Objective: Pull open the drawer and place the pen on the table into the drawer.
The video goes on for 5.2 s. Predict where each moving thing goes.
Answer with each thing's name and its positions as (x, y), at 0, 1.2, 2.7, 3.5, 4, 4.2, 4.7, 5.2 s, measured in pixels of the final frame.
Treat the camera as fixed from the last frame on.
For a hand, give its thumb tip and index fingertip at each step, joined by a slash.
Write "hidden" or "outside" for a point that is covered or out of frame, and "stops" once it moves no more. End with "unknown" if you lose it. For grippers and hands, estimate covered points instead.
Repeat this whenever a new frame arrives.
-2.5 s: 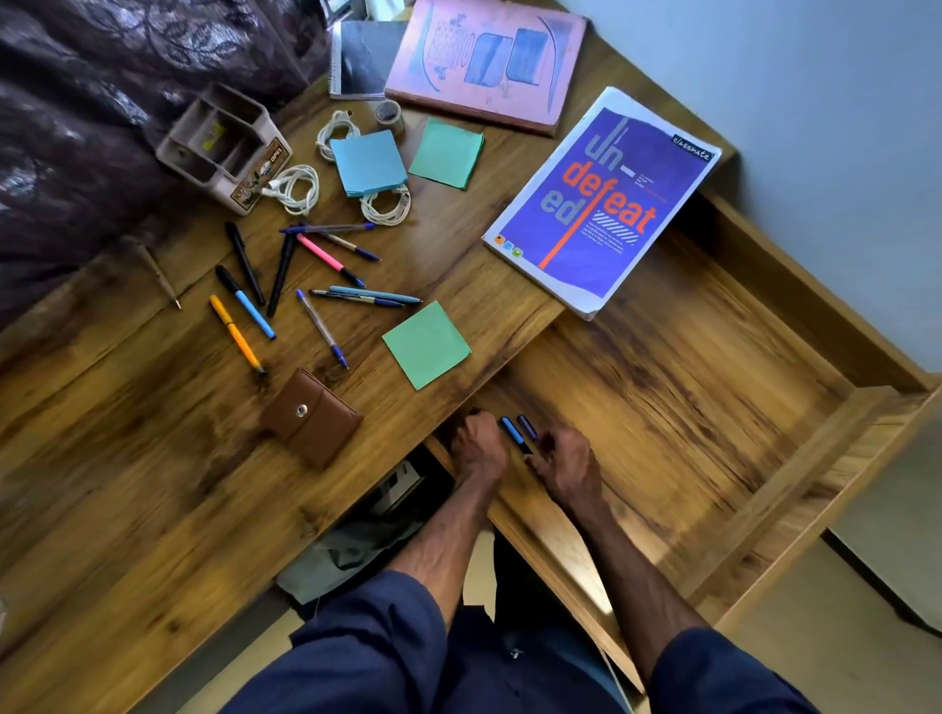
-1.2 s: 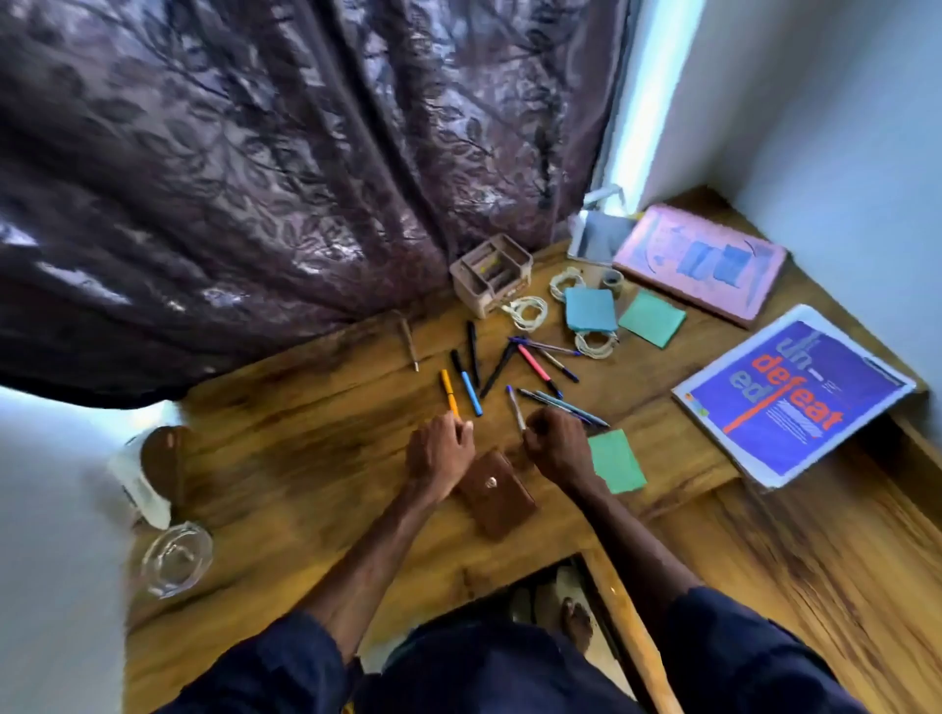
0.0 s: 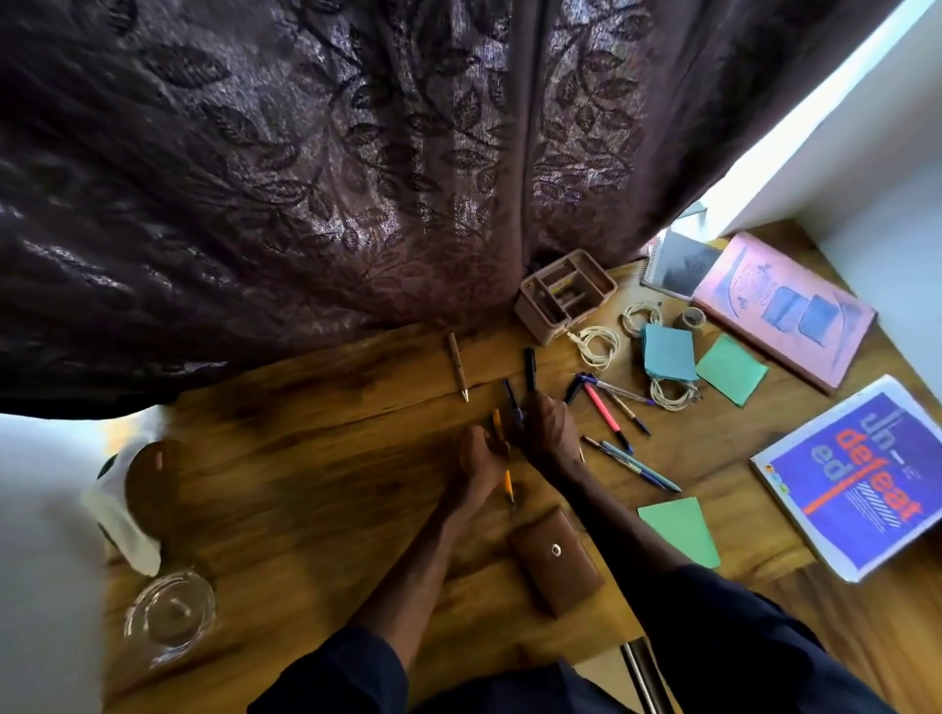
orange pen: (503, 459) (677, 567) (794, 687) hidden hidden hidden hidden hidden
blue pen with black cap: (515, 405) (728, 568) (748, 688) stops
thick black pen: (530, 374) (530, 374) (530, 374) (530, 374) (530, 374) (530, 374) (534, 381) (526, 417)
slim black pen: (571, 390) (571, 390) (571, 390) (571, 390) (571, 390) (571, 390) (561, 410) (561, 413)
left hand: (507, 443)/(494, 441) (685, 563)/(670, 554) (806, 709)/(783, 712) (769, 692)/(759, 677) (619, 532)/(617, 533) (582, 481)/(570, 484) (549, 378)/(529, 378) (540, 408)/(524, 415)
right hand: (516, 416)/(526, 416) (734, 582)/(735, 555) outside (791, 657)/(793, 654) (651, 515)/(645, 500) (626, 477)/(617, 461) (587, 401)/(599, 416) (557, 399)/(573, 416)

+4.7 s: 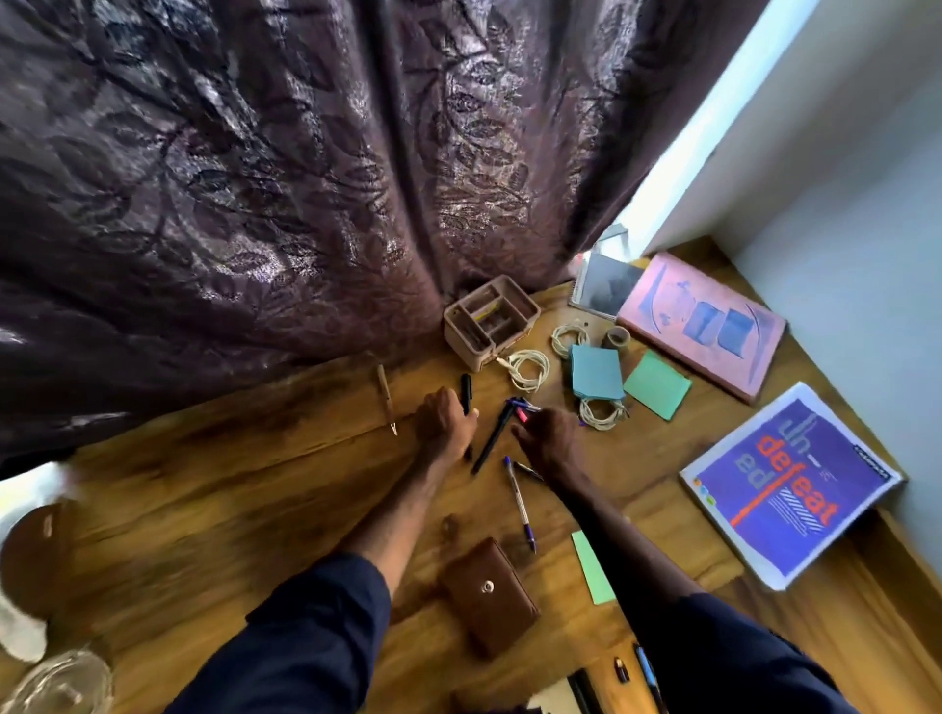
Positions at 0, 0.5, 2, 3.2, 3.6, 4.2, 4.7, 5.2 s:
thick black pen: (467, 409) (457, 447) (738, 693) (723, 695) stops
slim black pen: (493, 437) (489, 442) outside (728, 686) (733, 675) (739, 677) (746, 679) (753, 682)
left hand: (478, 406)/(459, 407) (466, 439)/(451, 447) outside/(758, 709) outside/(714, 713) (717, 709)/(710, 702) (722, 711)/(716, 703) outside/(717, 710) (735, 713)/(727, 701)
right hand: (517, 427)/(528, 442) (482, 428)/(499, 445) outside outside/(744, 703) (748, 703)/(749, 695) (762, 697)/(760, 697) unknown

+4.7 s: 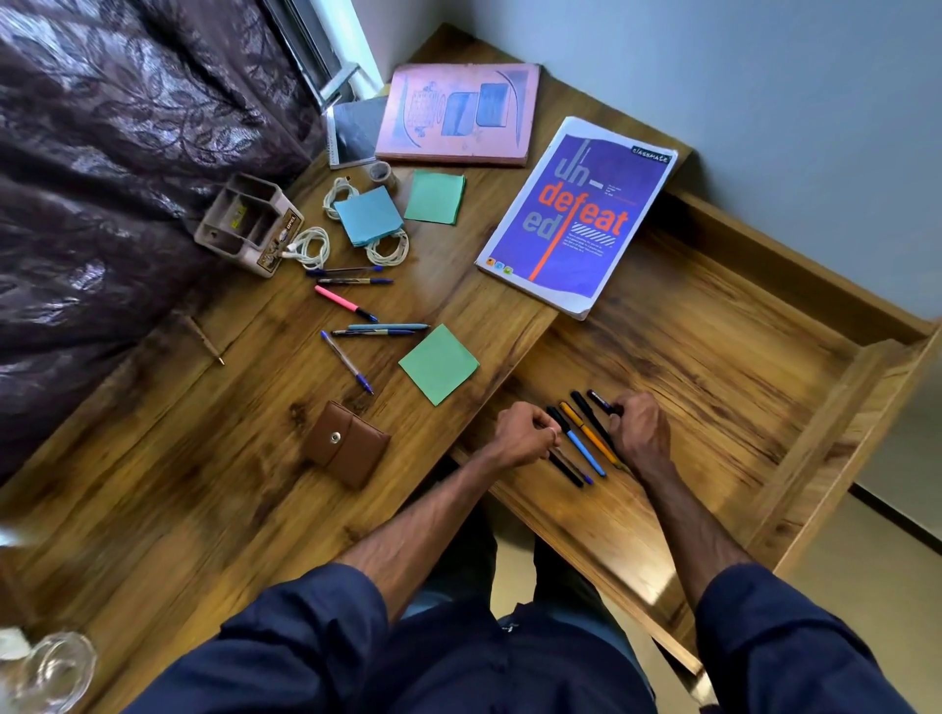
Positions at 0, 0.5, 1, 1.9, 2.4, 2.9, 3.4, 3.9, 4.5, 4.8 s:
slim black pen: (602, 400) (601, 399) (580, 411) stops
clear pen with blue ends: (347, 362) (347, 362) (347, 362) (346, 367) (322, 354) (365, 345) (546, 420) (551, 454) (542, 469) (538, 470)
light blue pen: (387, 327) (387, 327) (387, 327) (354, 329) (357, 305) (388, 313) (613, 390) (625, 411) (573, 417) (569, 424)
left hand: (556, 432)/(557, 431) (552, 423)/(551, 418) (384, 351)/(389, 345) (329, 349)/(320, 350) (305, 338)/(303, 342) (351, 330)/(350, 332) (538, 413)/(542, 410) (553, 447)/(554, 440) (546, 461)/(544, 451) (541, 463)/(539, 452)

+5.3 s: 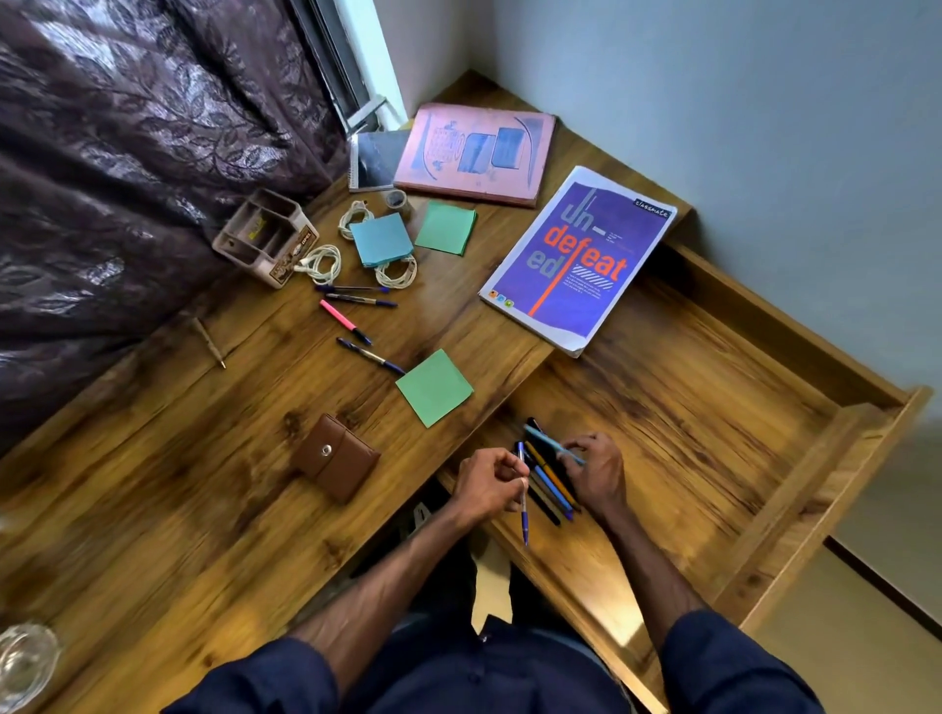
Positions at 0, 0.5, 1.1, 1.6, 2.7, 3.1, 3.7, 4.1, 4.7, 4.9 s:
clear pen with blue ends: (523, 495) (549, 469) (580, 435) (593, 425) (576, 445) stops
pen with black and blue ends: (371, 356) (371, 356) (371, 356) (371, 356) (371, 356) (398, 356) (450, 356) (609, 402) (582, 425) (584, 429)
pink pen: (346, 322) (346, 322) (346, 322) (346, 322) (346, 322) (346, 322) (371, 311) (558, 422) (563, 451) (584, 442)
left hand: (526, 482)/(523, 472) (548, 463)/(538, 456) (539, 452)/(538, 445) (540, 450)/(539, 445) (365, 369)/(369, 372) unknown
right hand: (563, 458)/(564, 449) (572, 442)/(569, 447) (589, 456)/(583, 442) (595, 435)/(592, 437) (398, 365)/(407, 368) unknown

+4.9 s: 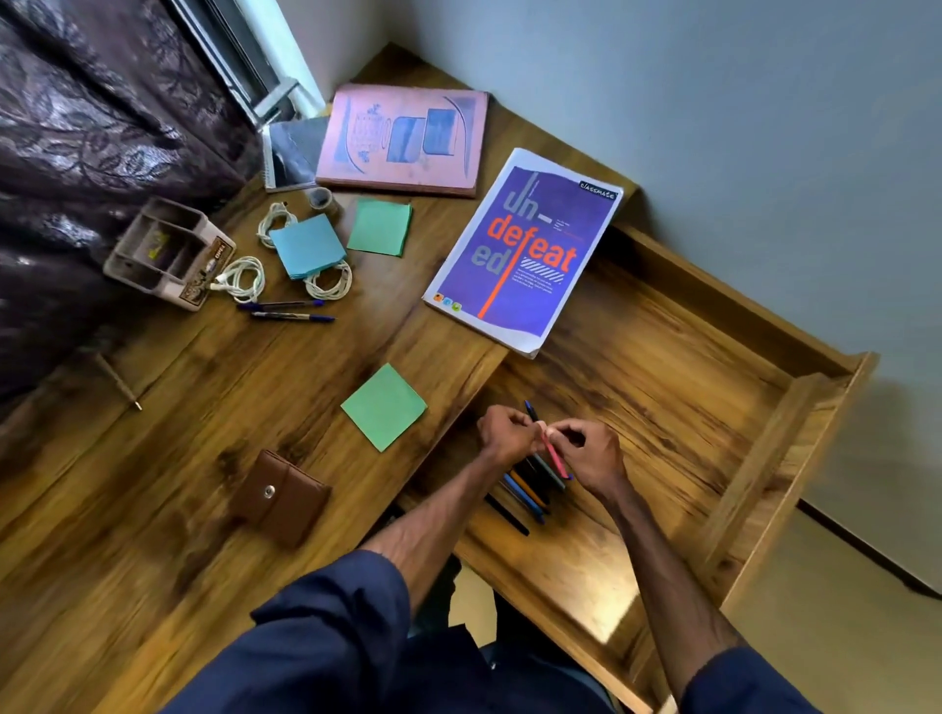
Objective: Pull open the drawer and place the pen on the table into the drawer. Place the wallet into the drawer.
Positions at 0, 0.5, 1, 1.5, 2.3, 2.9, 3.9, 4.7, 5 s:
pink pen: (549, 445) (561, 434) (569, 445) stops
pair of blue-capped ballpoint pens: (287, 311) (287, 311) (287, 311) (287, 311) (283, 315) (496, 415) (497, 494) hidden hidden
left hand: (546, 430)/(536, 435) (519, 444)/(517, 444) (473, 418)/(475, 409) (254, 386)/(256, 381) (280, 373)/(282, 377) (484, 417)/(485, 419) (471, 506)/(472, 501) (390, 445)/(391, 442) (331, 434)/(331, 426)
right hand: (551, 434)/(548, 431) (564, 441)/(564, 438) (472, 404)/(471, 396) (290, 347)/(290, 329) (288, 328)/(285, 325) (489, 439)/(492, 422) (514, 503)/(512, 494) (417, 442)/(419, 432) (382, 439)/(372, 432)

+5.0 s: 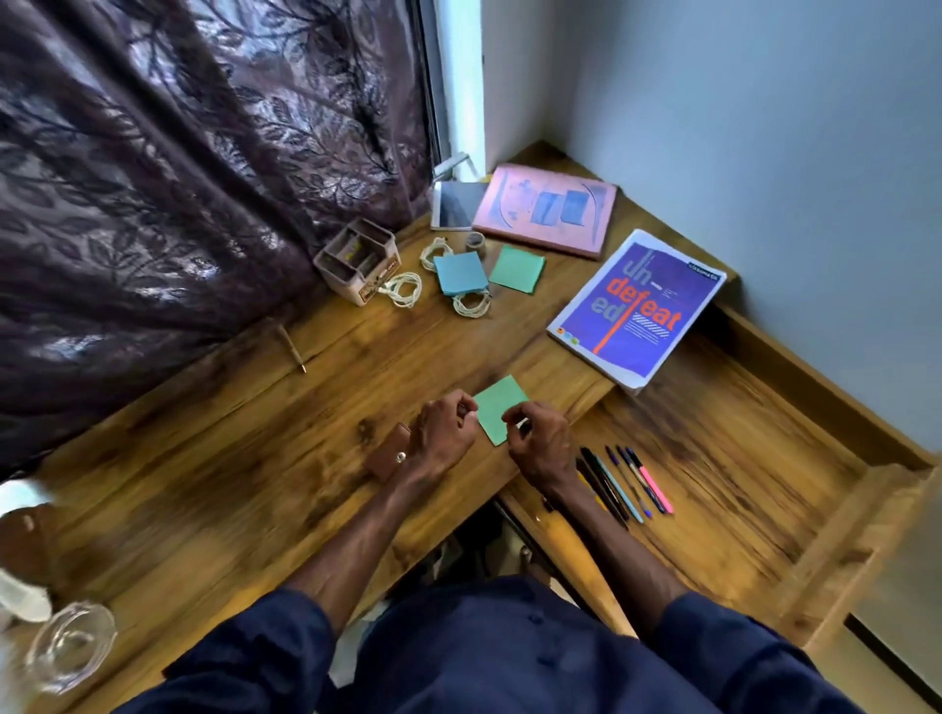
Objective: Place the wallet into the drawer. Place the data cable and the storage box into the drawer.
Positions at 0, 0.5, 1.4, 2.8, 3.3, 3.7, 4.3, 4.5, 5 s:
brown leather wallet: (393, 455) (412, 468) (494, 403) (650, 470) (675, 597) (658, 599) (636, 592) (628, 589) (606, 582)
left hand: (476, 414)/(475, 409) (428, 473)/(395, 422) (476, 410)/(469, 410) (622, 459)/(607, 451) (634, 557)/(633, 564) (621, 572)/(616, 580) (590, 514)/(592, 516) (534, 455)/(536, 455) (408, 386)/(404, 366)
right hand: (514, 428)/(507, 420) (478, 433)/(465, 429) (502, 398)/(513, 390) (625, 503)/(663, 463) (655, 633)/(689, 590) (641, 634)/(678, 582) (615, 496)/(622, 482) (551, 441)/(557, 431) (462, 381)/(467, 363)

